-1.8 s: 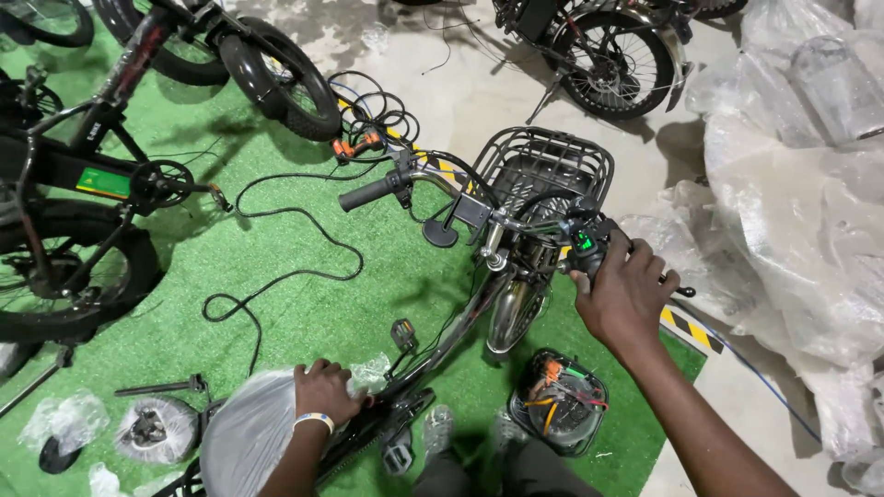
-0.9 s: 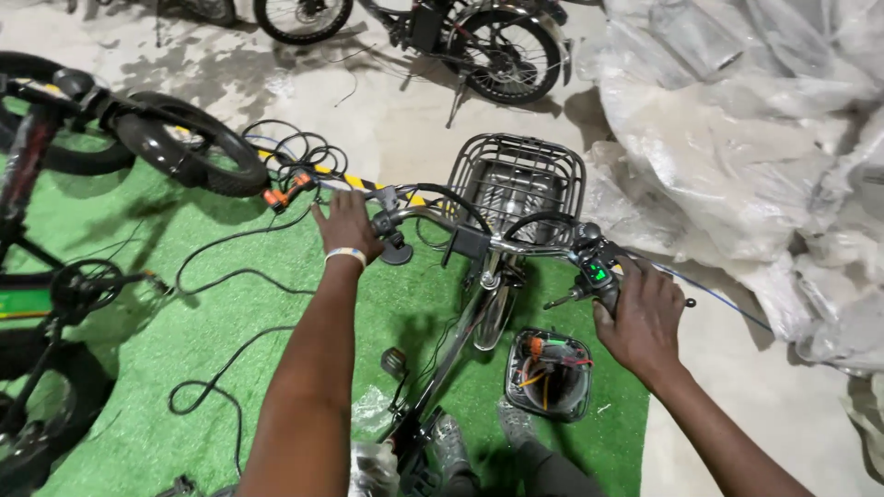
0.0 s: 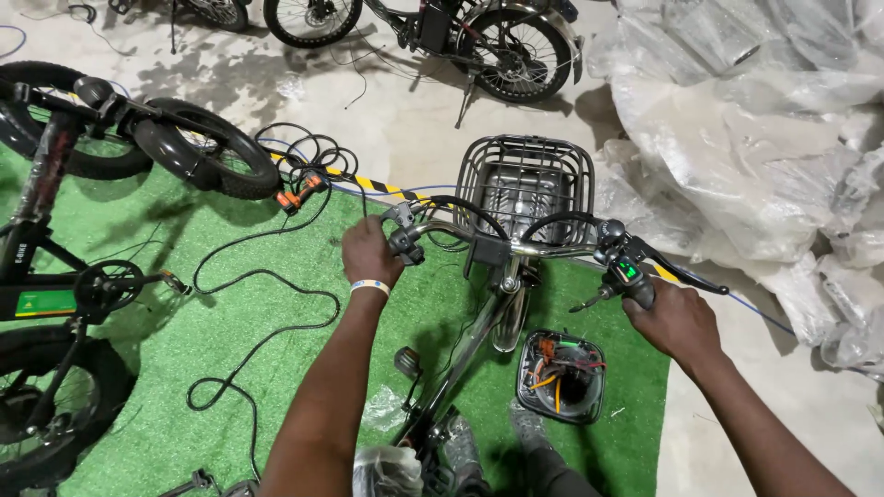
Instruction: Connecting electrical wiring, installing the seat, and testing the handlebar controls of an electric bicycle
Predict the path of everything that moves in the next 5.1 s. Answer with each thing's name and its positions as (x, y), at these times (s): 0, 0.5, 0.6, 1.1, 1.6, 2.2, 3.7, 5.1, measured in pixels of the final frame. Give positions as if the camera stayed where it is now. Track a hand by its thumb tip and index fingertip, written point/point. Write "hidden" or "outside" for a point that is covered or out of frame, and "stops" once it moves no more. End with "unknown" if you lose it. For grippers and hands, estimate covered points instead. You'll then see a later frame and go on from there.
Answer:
black electric bicycle with front basket: (483, 318) (488, 316) (491, 317) (515, 289) (618, 174) (618, 180) (473, 351) (441, 363)
left hand: (390, 254)/(381, 229) (398, 266)/(376, 219) (400, 266)/(379, 228) (449, 223)/(440, 202) (547, 85)/(542, 61) (556, 77)/(566, 45) (365, 300)/(361, 270) (321, 336)/(315, 331)
right hand: (628, 305)/(646, 308) (636, 306)/(646, 322) (633, 308)/(643, 322) (697, 265)/(713, 263) (804, 118)/outside (837, 167)/(873, 158) (602, 378)/(646, 345) (569, 315)/(592, 296)

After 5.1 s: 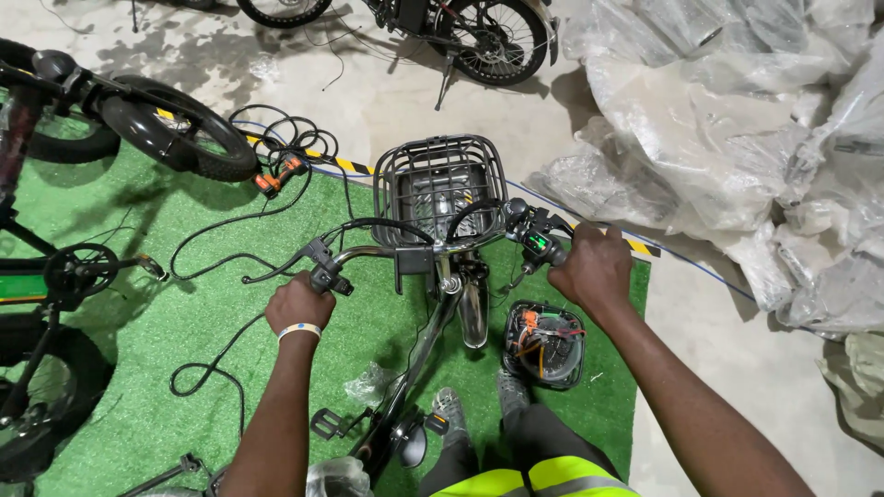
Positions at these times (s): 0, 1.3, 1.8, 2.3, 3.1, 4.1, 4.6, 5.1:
left hand: (321, 296)/(314, 293) (334, 301)/(326, 295) (337, 299)/(326, 293) (360, 299)/(314, 278) (339, 289)/(306, 274) (325, 275)/(310, 275) stops
right hand: (558, 268)/(578, 250) (567, 273)/(594, 260) (569, 273)/(589, 222) (546, 277)/(576, 222) (529, 271)/(560, 215) (535, 271)/(565, 219) stops

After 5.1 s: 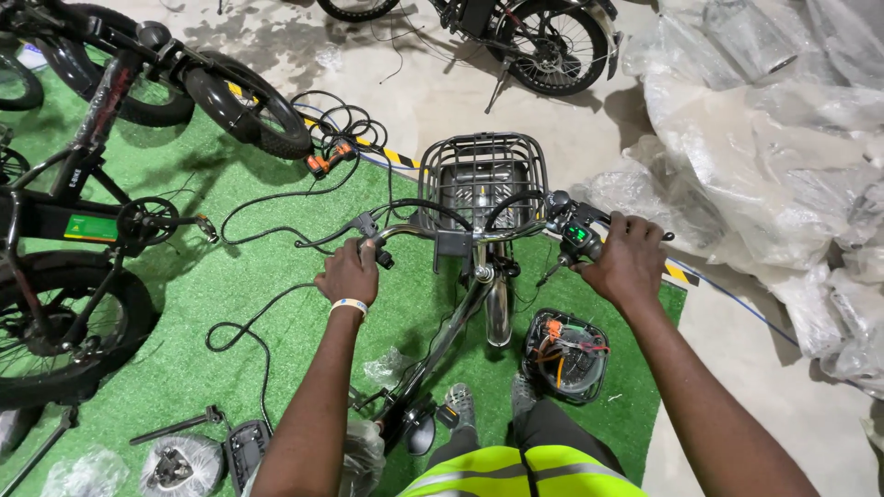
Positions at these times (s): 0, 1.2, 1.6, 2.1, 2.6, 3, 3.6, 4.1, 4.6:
left hand: (369, 242)/(360, 245) (397, 262)/(358, 248) (386, 285)/(367, 266) (372, 284)/(361, 249) (369, 284)/(355, 263) (372, 290)/(349, 248) (365, 286)/(348, 256) (372, 282)/(366, 274) (372, 279)/(367, 274)
right hand: (580, 269)/(616, 220) (569, 263)/(597, 237) (575, 267)/(604, 249) (586, 278)/(615, 258) (589, 278)/(623, 241) (588, 282)/(633, 233) (618, 278)/(640, 251) (611, 279)/(653, 249) (616, 280)/(644, 259)

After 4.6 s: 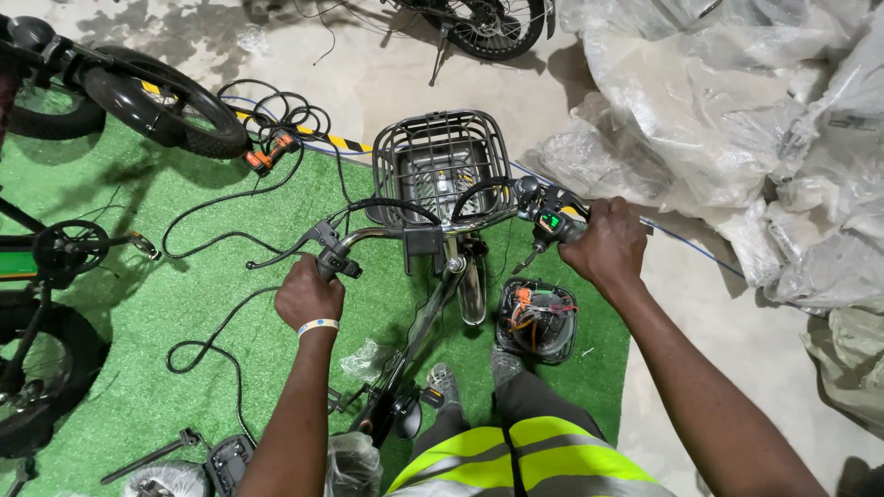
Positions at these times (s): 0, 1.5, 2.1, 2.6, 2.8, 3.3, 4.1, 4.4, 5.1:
black electric bicycle with front basket: (439, 297) (485, 216) (453, 257) (421, 298) (414, 308) (382, 360) (354, 401) (375, 379) (390, 353)
left hand: (325, 279)/(318, 275) (375, 182)/(371, 175) (333, 227)/(328, 218) (302, 276)/(276, 257) (302, 289)/(272, 268) (269, 434)/(241, 439) outside outside outside
right hand: (571, 246)/(595, 221) (596, 185)/(637, 140) (565, 219)/(586, 175) (495, 240)/(518, 187) (488, 244)/(507, 187) (469, 236)/(462, 191) (466, 191)/(483, 171) unknown

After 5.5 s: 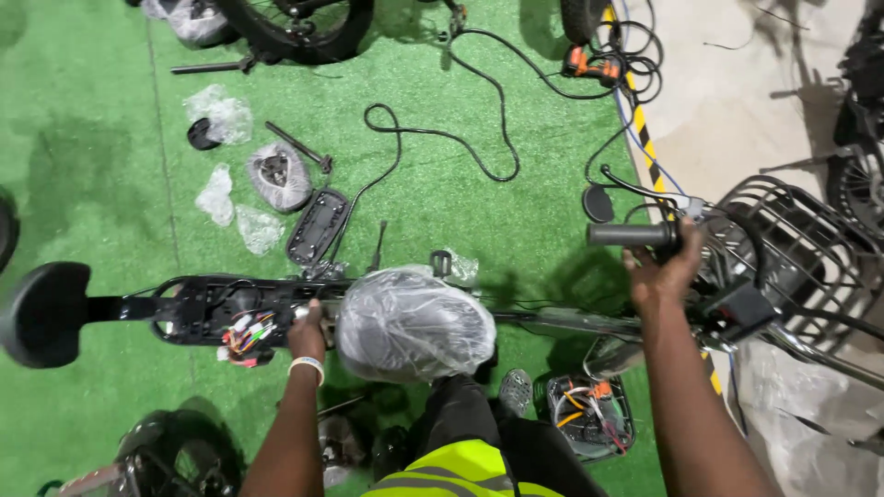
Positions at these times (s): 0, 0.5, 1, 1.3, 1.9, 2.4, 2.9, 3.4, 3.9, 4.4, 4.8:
black electric bicycle with front basket: (532, 320) (550, 326) (541, 328) (557, 327) (533, 324) (519, 365) (545, 356) (536, 336) (594, 320) (695, 304) (656, 285)
small ignition keys: (849, 366) (849, 366) (849, 366) (849, 366) (849, 366) (849, 366) (849, 366) (849, 366) (849, 366) (849, 366) outside
left hand: (316, 299)/(322, 311) (345, 322)/(358, 336) (346, 318)/(355, 348) (353, 327)/(353, 324) (343, 348)/(342, 360) (460, 340)/(433, 307) (417, 332)/(392, 304) (372, 288)/(372, 293) (405, 302)/(386, 289) (669, 328)/(676, 298) (671, 214)/(686, 193)
right hand: (687, 216)/(669, 226) (490, 293)/(496, 299) (472, 328)/(480, 325) (475, 315)/(492, 327) (442, 315)/(468, 324) (519, 341)/(532, 318) (444, 326)/(445, 298) (433, 314)/(441, 284) (515, 288)/(522, 282) (881, 249)/(851, 256) (830, 222)/(804, 237)

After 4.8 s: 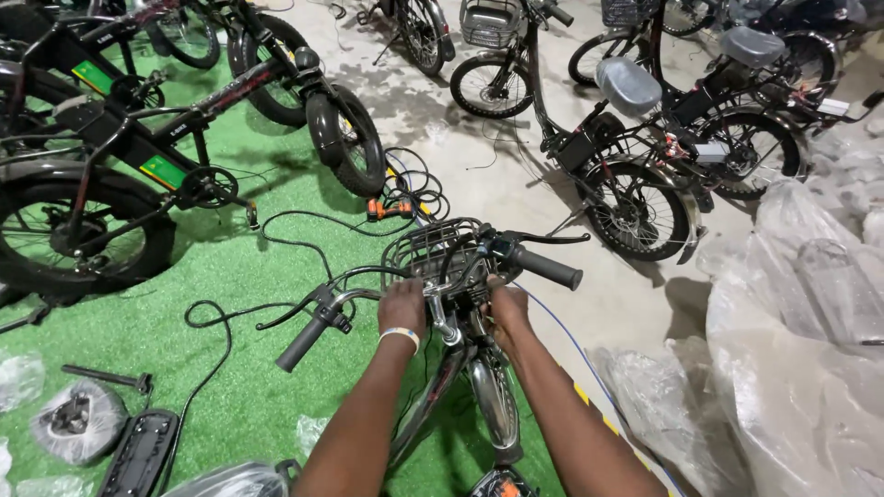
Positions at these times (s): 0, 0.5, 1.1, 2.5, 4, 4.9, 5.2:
black electric bicycle with front basket: (442, 373) (438, 390) (402, 433) stops
wire basket holding a tub and tools: (503, 486) (503, 486) outside outside (613, 287) (552, 164) (543, 132)
left hand: (414, 309)/(417, 288) (415, 324)/(420, 281) outside outside (607, 234)/(589, 246) (544, 115)/(543, 124) (518, 69)/(520, 77)
right hand: (491, 274)/(488, 290) (490, 275)/(488, 289) outside outside (710, 201)/(732, 219) (607, 81)/(617, 97) (586, 41)/(600, 51)

